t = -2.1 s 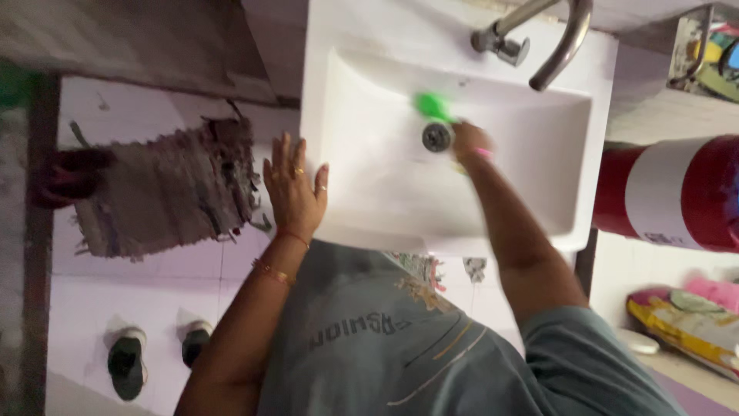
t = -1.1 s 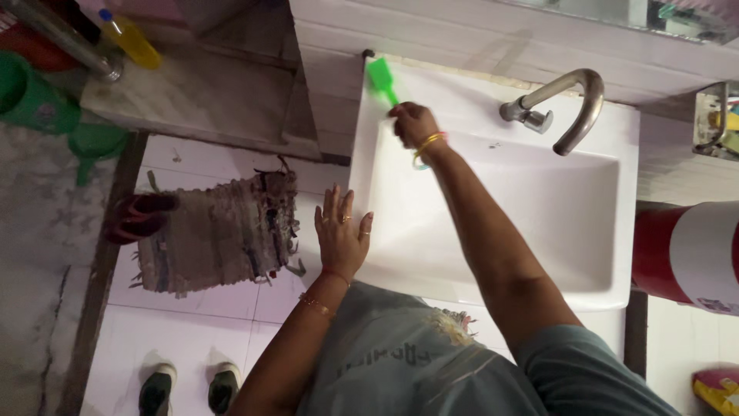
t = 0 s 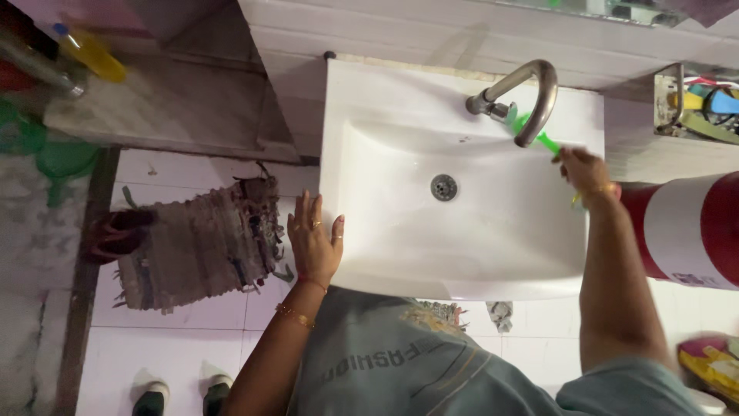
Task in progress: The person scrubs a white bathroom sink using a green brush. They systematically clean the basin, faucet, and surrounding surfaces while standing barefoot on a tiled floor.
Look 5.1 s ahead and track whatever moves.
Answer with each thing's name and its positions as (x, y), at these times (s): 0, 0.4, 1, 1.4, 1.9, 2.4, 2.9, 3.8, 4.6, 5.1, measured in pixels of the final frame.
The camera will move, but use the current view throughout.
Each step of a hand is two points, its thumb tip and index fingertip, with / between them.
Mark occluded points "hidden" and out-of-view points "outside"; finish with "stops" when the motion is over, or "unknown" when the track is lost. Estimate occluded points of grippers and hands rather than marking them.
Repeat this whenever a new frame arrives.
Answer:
green scrub brush: (540, 136) (507, 85) (569, 99) (611, 113) (564, 132) (564, 136) (423, 127) (324, 140) (355, 188) (436, 291)
left hand: (341, 217)/(317, 196) (336, 216)/(312, 198) (332, 214)/(307, 195) (330, 211)/(307, 192) (330, 207)/(307, 191) (337, 213)/(320, 189) (350, 226)/(339, 199) (246, 285)/(230, 268) (242, 317)/(242, 308) (293, 281)/(293, 274)
right hand: (561, 155)/(554, 166) (544, 102)/(556, 111) (584, 107)/(584, 118) (611, 127)/(604, 138) (582, 149)/(576, 161) (563, 149)/(551, 159) (432, 142)/(424, 154) (342, 147)/(355, 158) (375, 202)/(386, 212) (448, 328)/(447, 323)

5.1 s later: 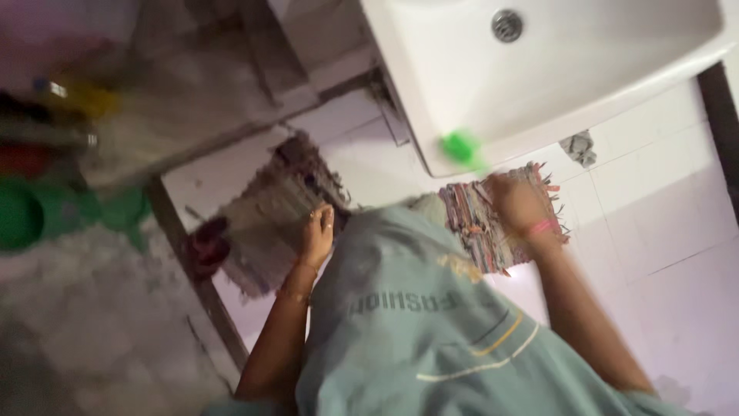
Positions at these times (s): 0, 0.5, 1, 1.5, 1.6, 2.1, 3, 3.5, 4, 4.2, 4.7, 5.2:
green scrub brush: (472, 159) (528, 160) (584, 143) (502, 114) (467, 126) (405, 132) outside outside outside outside outside outside
left hand: (331, 212)/(329, 207) (357, 197)/(355, 187) (420, 179)/(422, 158) (413, 158)/(404, 132) (410, 154)/(398, 129) (416, 168)/(392, 135) (408, 171)/(387, 141) (408, 176)/(388, 144) (407, 175)/(386, 144) (408, 176)/(386, 143) (406, 174)/(387, 145) (414, 161)/(376, 142)
right hand: (498, 189)/(496, 186) (529, 186)/(524, 193) (595, 160)/(581, 163) (514, 130)/(514, 124) (484, 139)/(482, 134) (447, 126)/(431, 118) (525, 12)/(526, 14) outside outside outside outside/(682, 21) outside

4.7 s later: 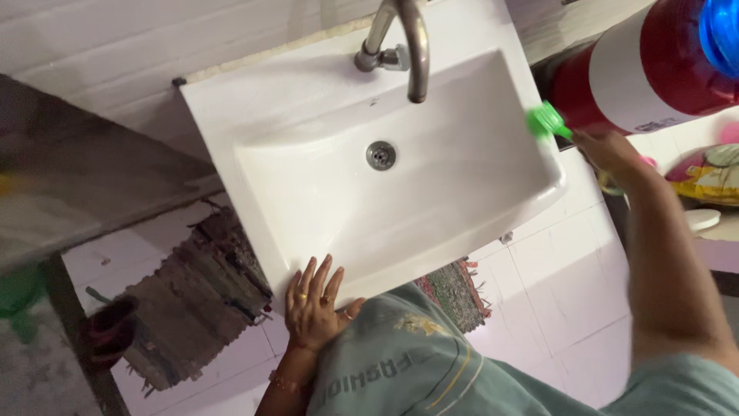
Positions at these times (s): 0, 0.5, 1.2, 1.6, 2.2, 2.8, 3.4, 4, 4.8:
green scrub brush: (558, 127) (533, 16) (526, 55) (541, 138) (533, 230) (492, 218) (414, 217) (464, 165) (499, 192)
left hand: (361, 297)/(340, 269) (368, 293)/(330, 270) (415, 252)/(385, 234) (419, 251)/(390, 233) (414, 264)/(391, 242) (395, 284)/(379, 263) (389, 265)/(374, 244) (347, 215)/(335, 202) (453, 213)/(448, 203)
right hand: (572, 131)/(577, 148) (531, 36)/(527, 31) (533, 71)/(527, 72) (570, 127)/(571, 137) (557, 248)/(548, 255) (496, 251)/(493, 246) (426, 235)/(431, 225) (460, 180)/(455, 177) (518, 226)/(497, 217)

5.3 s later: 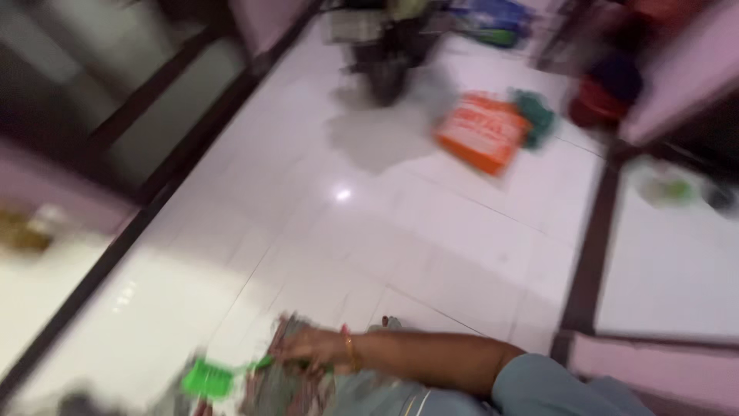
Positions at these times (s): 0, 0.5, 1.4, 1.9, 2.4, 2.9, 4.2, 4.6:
green scrub brush: (229, 373) (479, 319) (597, 354) (602, 357) outside outside outside outside
left hand: (228, 365)/(228, 357) (404, 280)/(405, 276) (512, 279)/(514, 281) (520, 302)/(519, 304) (612, 307)/(609, 344) (642, 394)/outside outside outside
right hand: (274, 353)/(270, 369) (511, 348)/(484, 343) (606, 386)/(582, 363) (604, 389)/(586, 366) outside outside outside outside

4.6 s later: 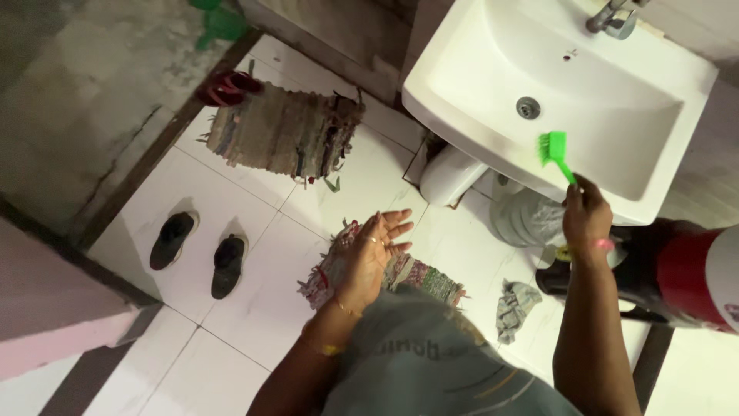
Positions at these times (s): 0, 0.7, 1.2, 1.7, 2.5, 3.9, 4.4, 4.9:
green scrub brush: (560, 162) (536, 123) (575, 44) (580, 27) (590, 36) (656, 56) (663, 51) (667, 68)
left hand: (374, 219)/(400, 216) (413, 127)/(412, 121) (462, 108)/(456, 93) (464, 103)/(454, 91) (460, 101)/(452, 97) (460, 107)/(452, 101) stops
right hand: (575, 188)/(575, 180) (538, 135)/(545, 132) (565, 64)/(574, 51) (561, 51)/(570, 34) (573, 61)/(586, 46) (678, 63)/(675, 65) (678, 58)/(677, 56) (680, 87)/(678, 87)

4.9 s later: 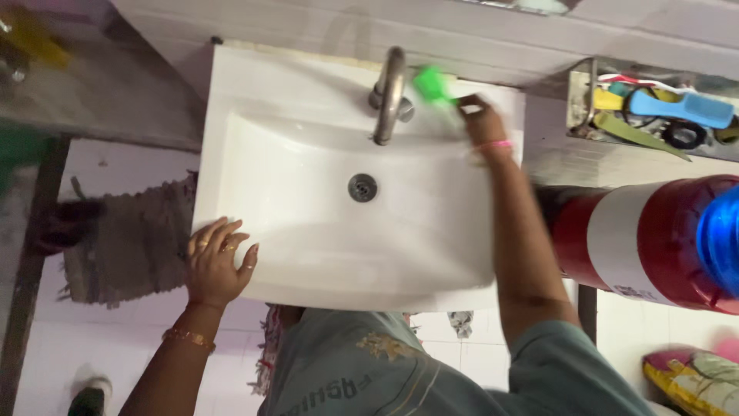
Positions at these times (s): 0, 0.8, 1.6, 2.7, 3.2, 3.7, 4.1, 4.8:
green scrub brush: (443, 95) (464, 140) (492, 138) (464, 97) (491, 146) (450, 159) (366, 149) (412, 176)
left hand: (255, 246)/(246, 240) (294, 220)/(285, 210) (330, 223)/(321, 217) (298, 270)/(291, 260) (272, 252)/(264, 244) (259, 251)/(240, 227) (254, 261)/(238, 235) (251, 263)/(237, 242)
right hand: (460, 111)/(462, 107) (480, 156)/(480, 152) (491, 150)/(492, 148) (479, 115)/(480, 111) (480, 159)/(485, 155) (451, 176)/(457, 178) (399, 163)/(402, 165) (414, 192)/(419, 191)

